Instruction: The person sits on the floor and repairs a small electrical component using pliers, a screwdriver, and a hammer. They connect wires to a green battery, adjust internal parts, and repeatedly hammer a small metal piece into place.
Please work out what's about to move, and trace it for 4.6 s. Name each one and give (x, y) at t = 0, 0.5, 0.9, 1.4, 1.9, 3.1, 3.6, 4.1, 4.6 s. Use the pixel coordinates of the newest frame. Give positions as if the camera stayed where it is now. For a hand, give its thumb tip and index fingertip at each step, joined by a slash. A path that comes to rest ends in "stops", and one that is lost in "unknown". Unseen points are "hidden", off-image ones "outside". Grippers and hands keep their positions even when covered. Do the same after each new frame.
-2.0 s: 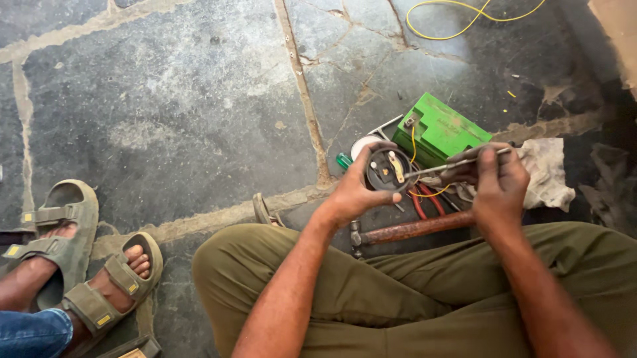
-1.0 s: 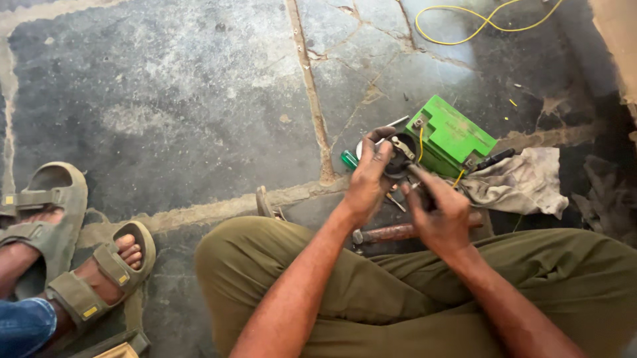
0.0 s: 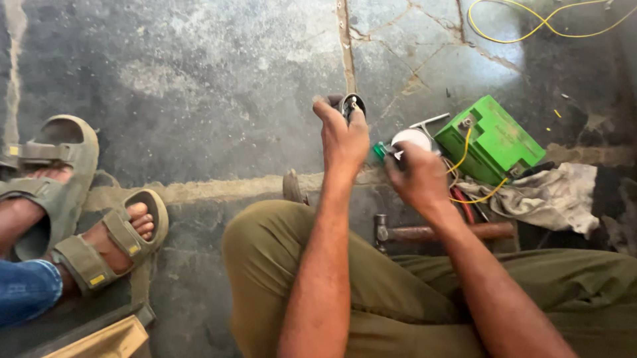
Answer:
round black electrical component: (352, 108) (375, 139) (373, 184) (377, 186) (379, 189) stops
thin metal rod: (395, 152) (406, 126) (469, 191) (409, 193) (399, 198) (383, 177) stops
wooden-handled ball-peen hammer: (428, 233) (428, 233) (428, 233) (428, 233) (428, 233) (428, 233) (442, 223) (491, 199) (534, 220)
left hand: (352, 109)/(336, 98) (373, 144)/(370, 122) (365, 190)/(374, 177) (367, 190)/(382, 173) (370, 198)/(387, 180) (382, 191)/(385, 181) (383, 191)/(380, 183) (383, 193)/(381, 184) (385, 195)/(384, 187)
right hand: (389, 159)/(396, 151) (400, 136)/(410, 130) (467, 186)/(473, 181) (415, 198)/(417, 191) (409, 202)/(411, 193) (396, 200)/(409, 192) (410, 238)/(400, 220) (467, 209)/(468, 180) (579, 178)/(555, 175)

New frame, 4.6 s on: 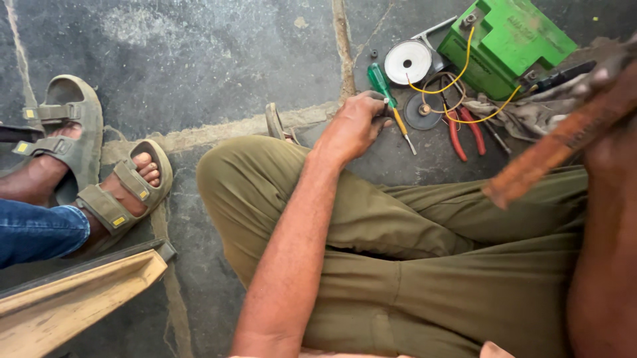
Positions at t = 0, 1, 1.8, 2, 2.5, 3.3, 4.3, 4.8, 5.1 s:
thin metal rod: (385, 102) (388, 100) (390, 104) (388, 103) (381, 100) (388, 115) (392, 109) (393, 106) (402, 118)
wooden-handled ball-peen hammer: (577, 129) (523, 115) (498, 108) (410, 139) (486, 125) (469, 130) (433, 146) (520, 122) (458, 141)
left hand: (389, 122)/(388, 113) (384, 115)/(385, 109) (380, 117)/(387, 112) (376, 120)/(387, 109) (391, 114)/(385, 105) (391, 123)/(389, 117) (390, 119)/(397, 110) (402, 122)/(397, 113) (389, 130)/(406, 120)
right hand: outside/(617, 64) (508, 92)/(527, 80) (464, 128)/(509, 67) (397, 148)/(406, 90) (466, 123)/(502, 75) (449, 137)/(479, 85) (416, 142)/(425, 101) (516, 106)/(516, 99) (445, 157)/(465, 104)

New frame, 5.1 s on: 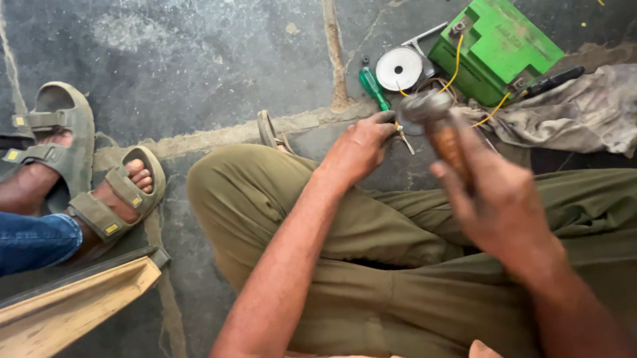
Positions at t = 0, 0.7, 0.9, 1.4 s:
wooden-handled ball-peen hammer: (453, 157) (477, 165) (458, 167) (472, 163)
right hand: (441, 170)/(460, 119) (470, 185)/(499, 137) (443, 184)/(457, 136) (448, 170)/(466, 123)

